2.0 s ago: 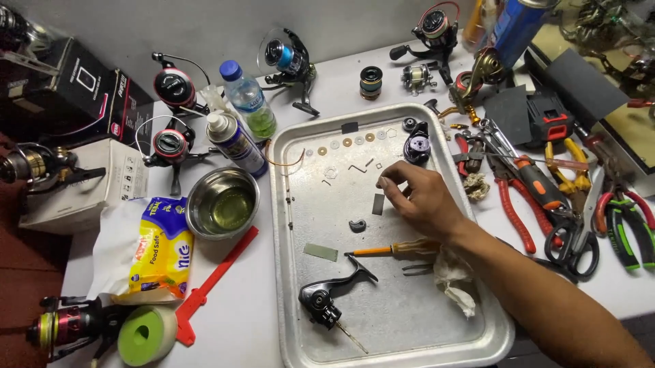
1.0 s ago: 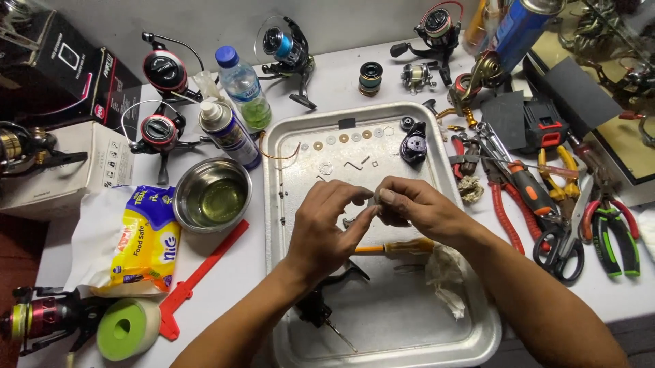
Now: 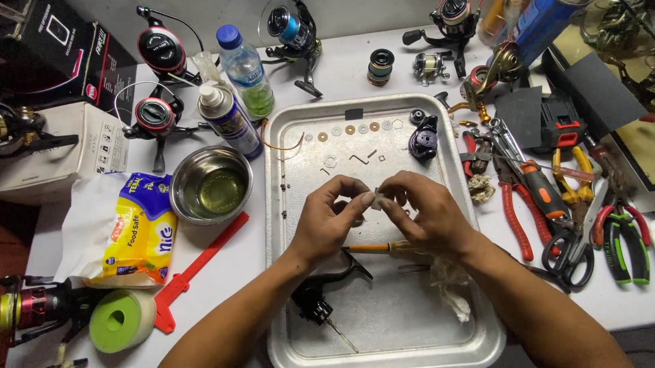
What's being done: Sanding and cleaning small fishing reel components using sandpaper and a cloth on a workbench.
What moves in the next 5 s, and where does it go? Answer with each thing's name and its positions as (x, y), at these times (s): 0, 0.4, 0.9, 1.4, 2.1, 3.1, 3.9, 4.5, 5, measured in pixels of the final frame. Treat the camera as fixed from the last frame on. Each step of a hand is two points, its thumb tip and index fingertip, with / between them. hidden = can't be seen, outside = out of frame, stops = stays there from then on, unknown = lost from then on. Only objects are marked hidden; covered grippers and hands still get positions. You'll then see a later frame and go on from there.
left hand: (374, 198)/(372, 194) (375, 196)/(370, 194) (373, 207)/(372, 191) (380, 253)/(378, 209) (380, 252)/(377, 213) (381, 246)/(379, 212) (379, 246)/(379, 214) (380, 246)/(377, 214) (380, 246)/(374, 218)
right hand: (383, 193)/(376, 196) (381, 199)/(375, 194) (386, 188)/(384, 184) (382, 205)/(385, 196) stops

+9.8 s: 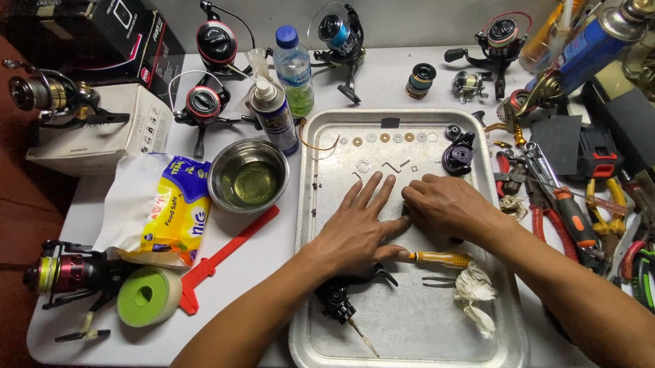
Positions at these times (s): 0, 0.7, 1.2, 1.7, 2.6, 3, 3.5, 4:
left hand: (409, 254)/(411, 219) (409, 253)/(412, 218) (408, 253)/(412, 218) (411, 255)/(412, 220) (412, 253)/(408, 220) (411, 225)/(410, 216) (401, 219)/(400, 214) (409, 222)/(409, 221)
right hand: (412, 204)/(415, 199) (412, 206)/(415, 201) (412, 202)/(419, 198) (412, 203)/(418, 199) (428, 185)/(421, 199) (435, 203)/(429, 222) (421, 196)/(414, 216) (411, 211)/(404, 230)

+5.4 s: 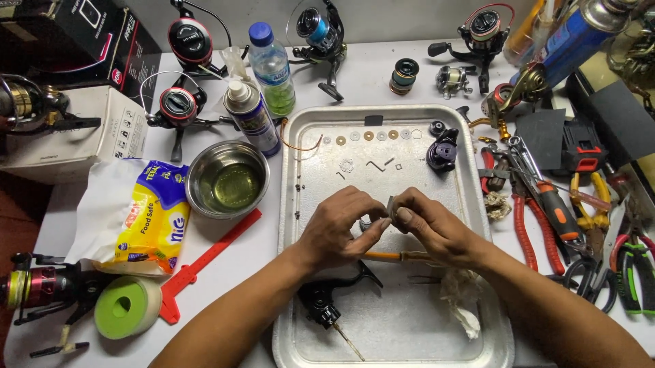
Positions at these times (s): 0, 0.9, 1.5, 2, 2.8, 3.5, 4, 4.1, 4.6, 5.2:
left hand: (388, 221)/(388, 217) (384, 216)/(389, 213) (384, 216)/(380, 217) (386, 226)/(382, 223) (375, 250)/(375, 240) stops
right hand: (401, 209)/(388, 218) (395, 211)/(388, 205) (391, 214)/(385, 210) (402, 205)/(405, 202) (400, 209)/(399, 210) (397, 206)/(399, 206) (399, 203)/(396, 206) (398, 205)/(395, 208) (401, 200)/(397, 203) (400, 202)/(399, 202)

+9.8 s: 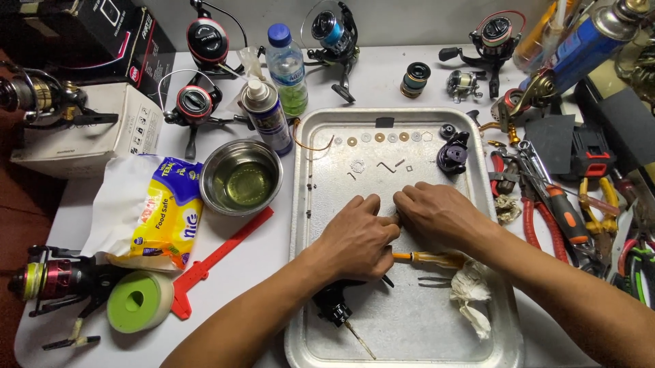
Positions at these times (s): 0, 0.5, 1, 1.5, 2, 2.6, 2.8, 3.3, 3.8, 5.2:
left hand: (383, 254)/(385, 242) (385, 254)/(385, 243) (384, 254)/(384, 244) (384, 254)/(384, 243) (384, 254)/(384, 242) (384, 252)/(385, 241) (387, 247)/(390, 237) (401, 229)/(392, 231) (399, 218)/(388, 216) (368, 214)/(389, 204)
right hand: (403, 210)/(410, 209) (404, 207)/(413, 201) (404, 210)/(411, 204) (403, 211)/(409, 205) (401, 212)/(410, 204) (406, 200)/(413, 197) (420, 200)/(417, 216) (420, 222)/(418, 238) (472, 185)/(456, 196) outside

